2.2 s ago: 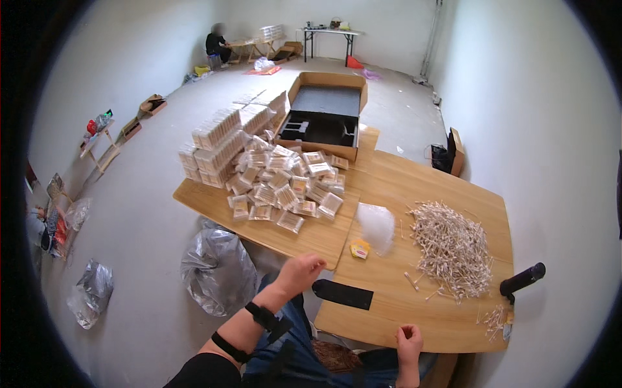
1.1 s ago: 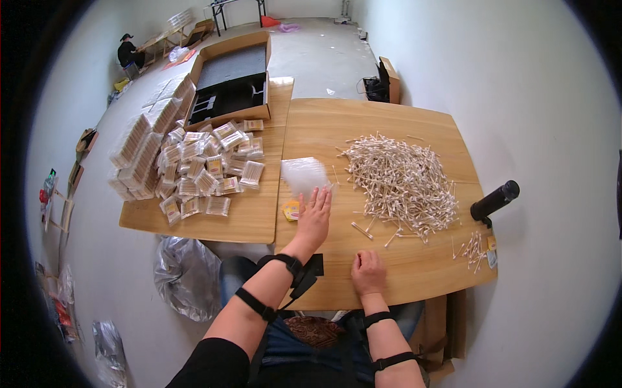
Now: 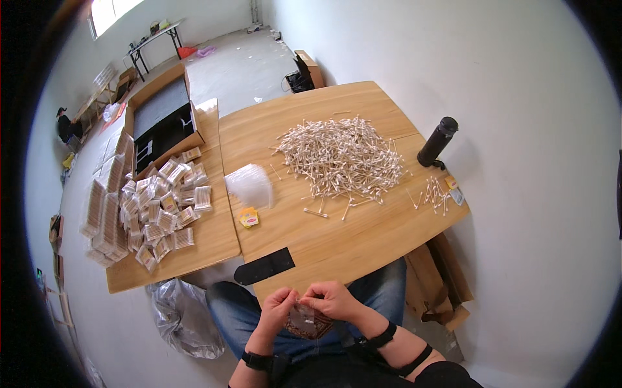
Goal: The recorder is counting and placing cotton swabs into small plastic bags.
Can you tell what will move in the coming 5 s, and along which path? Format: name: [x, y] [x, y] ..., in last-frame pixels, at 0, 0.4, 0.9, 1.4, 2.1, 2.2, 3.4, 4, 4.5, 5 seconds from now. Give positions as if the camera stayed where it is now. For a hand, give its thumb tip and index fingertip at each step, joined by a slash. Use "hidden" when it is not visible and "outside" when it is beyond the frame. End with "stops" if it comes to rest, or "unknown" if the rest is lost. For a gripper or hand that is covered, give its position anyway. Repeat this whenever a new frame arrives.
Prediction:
small clear plastic bag: [305, 319] [330, 329] [327, 337] [311, 340] [285, 308] [277, 306] [239, 275] [219, 274] stops
left hand: [296, 292]/[299, 298] [308, 306]/[311, 307] [305, 307]/[306, 314] [317, 309]/[321, 314] [299, 315]/[286, 297] [292, 311]/[278, 294] [254, 291]/[240, 268] [247, 280]/[247, 258] [255, 282]/[255, 253] [247, 284]/[254, 256]
right hand: [302, 300]/[305, 300] [313, 303]/[317, 304] [319, 314]/[314, 313] [336, 314]/[333, 316] [305, 302]/[293, 301] [309, 294]/[297, 291] [339, 242]/[332, 233] stops

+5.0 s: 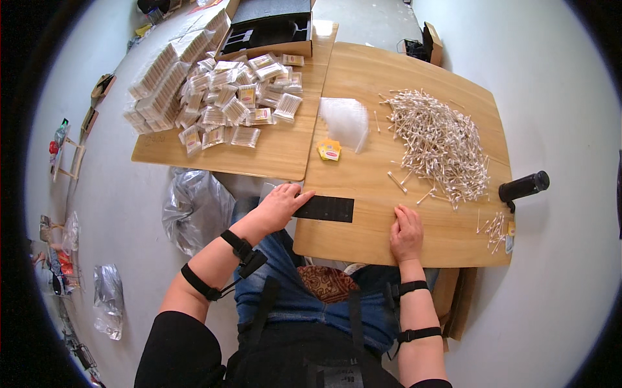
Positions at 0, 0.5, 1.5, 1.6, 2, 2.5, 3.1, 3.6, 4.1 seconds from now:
small clear plastic bag: [271, 193] [289, 196] [301, 205] stops
small bunch of cotton swabs: hidden hidden hidden hidden hidden hidden hidden [372, 205] [371, 218]
left hand: [287, 214]/[312, 191] [313, 222]/[331, 191] [369, 228]/[374, 213] [370, 229]/[375, 214] [367, 231]/[373, 215] [366, 231]/[372, 213] [370, 227]/[375, 212] [361, 216]/[366, 202] [358, 224]/[361, 214]
right hand: [398, 221]/[398, 210] [399, 222]/[399, 210] [425, 149]/[431, 136] [419, 142]/[426, 130] [410, 157]/[417, 142] [400, 164]/[406, 143] [402, 167]/[406, 148] [379, 212]/[382, 206] [384, 219]/[383, 208]

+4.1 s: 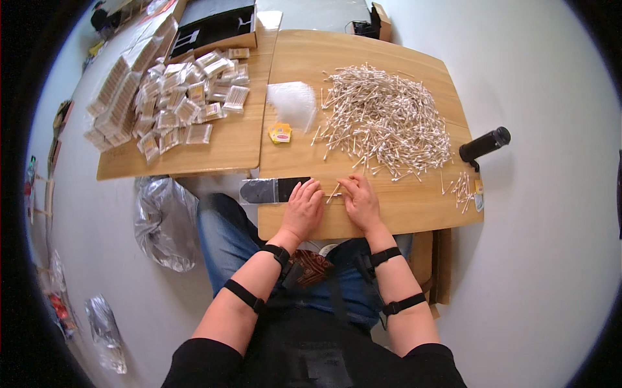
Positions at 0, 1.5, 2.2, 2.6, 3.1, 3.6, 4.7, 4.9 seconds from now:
right hand: [346, 194]/[343, 182] [355, 171]/[361, 166] [356, 173]/[361, 171] [356, 181]/[362, 180] [362, 182]/[368, 182] [346, 166]/[354, 166] [339, 187]/[342, 180] [344, 169]/[350, 167]

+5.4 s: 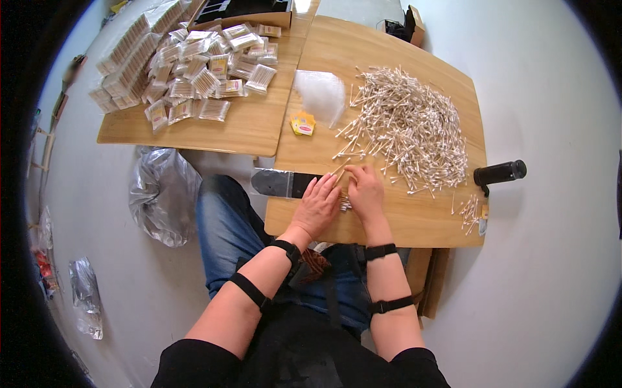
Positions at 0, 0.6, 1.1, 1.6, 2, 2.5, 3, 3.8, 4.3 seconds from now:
left hand: [338, 200]/[338, 189] [337, 201]/[337, 183] [335, 203]/[336, 184] [339, 203]/[339, 184] [337, 201]/[336, 191] [337, 200]/[336, 182] [331, 199]/[332, 180] [333, 202]/[328, 175] [334, 209]/[330, 182]
right hand: [350, 178]/[350, 176] [351, 189]/[353, 182] [347, 182]/[350, 179] [356, 167]/[360, 163] [344, 180]/[348, 178] [357, 187]/[354, 183] [341, 214]/[352, 190] [334, 214]/[349, 190] [334, 208]/[344, 184]

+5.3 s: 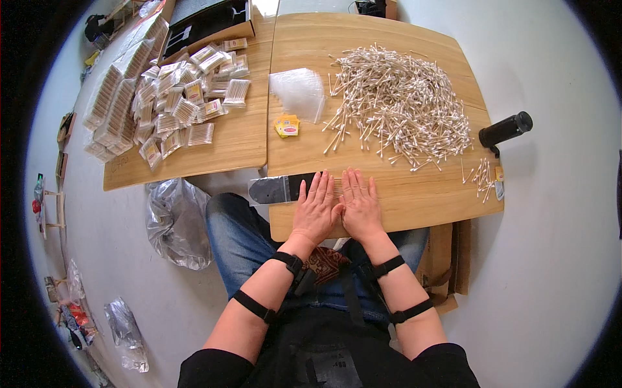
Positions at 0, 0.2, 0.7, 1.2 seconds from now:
right hand: [340, 202]/[346, 174] [338, 204]/[340, 177] [332, 157]/[332, 139] [352, 175]/[351, 170]

